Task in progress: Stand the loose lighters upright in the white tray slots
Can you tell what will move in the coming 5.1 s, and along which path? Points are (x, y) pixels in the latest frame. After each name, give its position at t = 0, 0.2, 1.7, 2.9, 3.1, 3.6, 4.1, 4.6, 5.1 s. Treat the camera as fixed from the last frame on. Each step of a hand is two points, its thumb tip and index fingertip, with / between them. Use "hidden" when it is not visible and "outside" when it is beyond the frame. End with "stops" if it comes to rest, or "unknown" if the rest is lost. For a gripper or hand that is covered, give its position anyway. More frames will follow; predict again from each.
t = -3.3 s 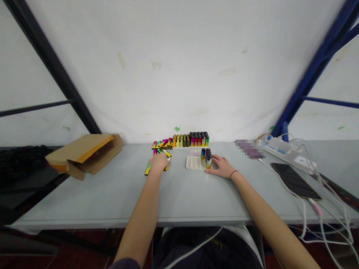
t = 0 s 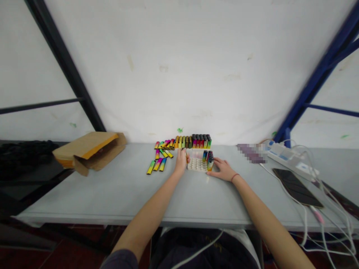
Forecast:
shiny yellow gradient lighter: (185, 153) (197, 155) (204, 158) stops
blue-yellow gradient lighter: (163, 164) (163, 164) (164, 167) (181, 155) (181, 154) (183, 152) (180, 151) (183, 154) (184, 153)
left hand: (185, 146)/(187, 152) (199, 153)/(199, 152) (169, 163)/(166, 160) (178, 142)/(185, 151) (180, 141)/(183, 151) (187, 150)/(184, 153) (182, 150)/(182, 152) (186, 153)/(186, 155) (187, 152)/(185, 151)

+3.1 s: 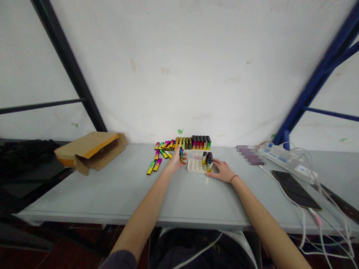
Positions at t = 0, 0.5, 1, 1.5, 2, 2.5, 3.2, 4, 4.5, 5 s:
blue-yellow gradient lighter: (181, 155) (183, 153) (179, 152) (183, 154) (184, 154) (196, 153) (204, 161) stops
gold gradient lighter: (168, 154) (168, 154) (168, 154) (168, 154) (168, 154) (168, 154) (168, 154) (173, 156) (179, 158) (181, 153)
left hand: (180, 142)/(183, 152) (186, 151)/(184, 154) (182, 151)/(182, 153) (186, 154)/(186, 156) (187, 153)/(185, 151) (196, 154)/(197, 152) (204, 162)/(206, 157) (178, 157)/(176, 157) (177, 162)/(178, 158) (183, 151)/(181, 150)

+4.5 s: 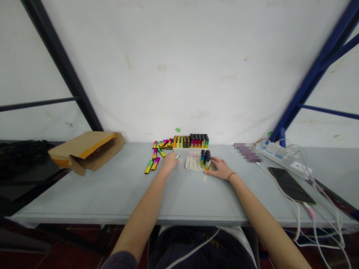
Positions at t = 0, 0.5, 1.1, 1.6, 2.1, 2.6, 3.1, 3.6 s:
gold gradient lighter: (177, 156) (179, 152) (178, 149) (172, 150) (177, 151) (176, 151) (189, 153) (199, 159)
left hand: (175, 160)/(177, 157) (181, 150)/(180, 149) (183, 147)/(179, 153) (175, 148)/(174, 152) (181, 150)/(179, 154) (181, 149)/(179, 153) (192, 153)/(193, 152) (202, 160)/(202, 157)

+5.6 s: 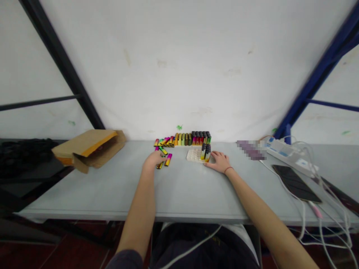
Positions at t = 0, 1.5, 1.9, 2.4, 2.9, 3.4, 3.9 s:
green-yellow gradient lighter: (159, 164) (174, 146) (175, 147) (174, 147) (177, 146) (191, 150) (203, 158)
left hand: (165, 159)/(164, 160) (180, 142)/(179, 143) (178, 145)/(180, 146) (178, 144)/(178, 146) (179, 144)/(180, 145) (195, 152)/(193, 148) (202, 159)/(205, 155)

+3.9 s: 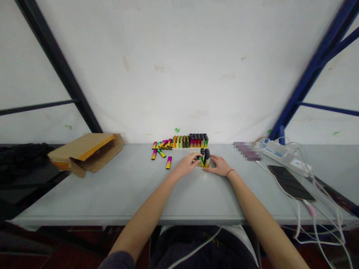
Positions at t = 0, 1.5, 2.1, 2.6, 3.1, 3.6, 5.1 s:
magenta-yellow gradient lighter: (169, 162) (170, 162) (177, 155) (180, 155) (180, 156) (180, 155) (182, 151)
left hand: (199, 161)/(203, 157) (174, 156)/(170, 157) (179, 151)/(178, 153) (183, 145)/(181, 151) (178, 143)/(180, 157) (178, 147)/(180, 157) (186, 147)/(184, 148)

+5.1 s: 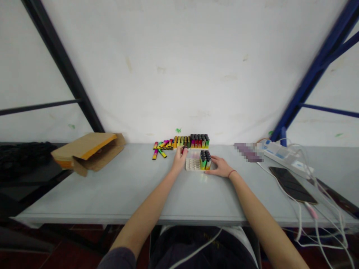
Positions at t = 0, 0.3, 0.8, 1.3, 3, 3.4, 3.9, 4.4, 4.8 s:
magenta-yellow gradient lighter: (183, 151) (191, 152) (198, 159) (197, 156) stops
green-yellow gradient lighter: (163, 153) (163, 153) (163, 153) (163, 153) (172, 148) (174, 151) (174, 151) (175, 151) (179, 150)
left hand: (187, 147)/(186, 149) (194, 151)/(193, 149) (198, 156)/(198, 153) (195, 154)/(197, 149) (176, 145)/(175, 144) (178, 149)/(178, 154) (177, 150)/(177, 153) (177, 151)/(177, 154) (182, 151)/(180, 148)

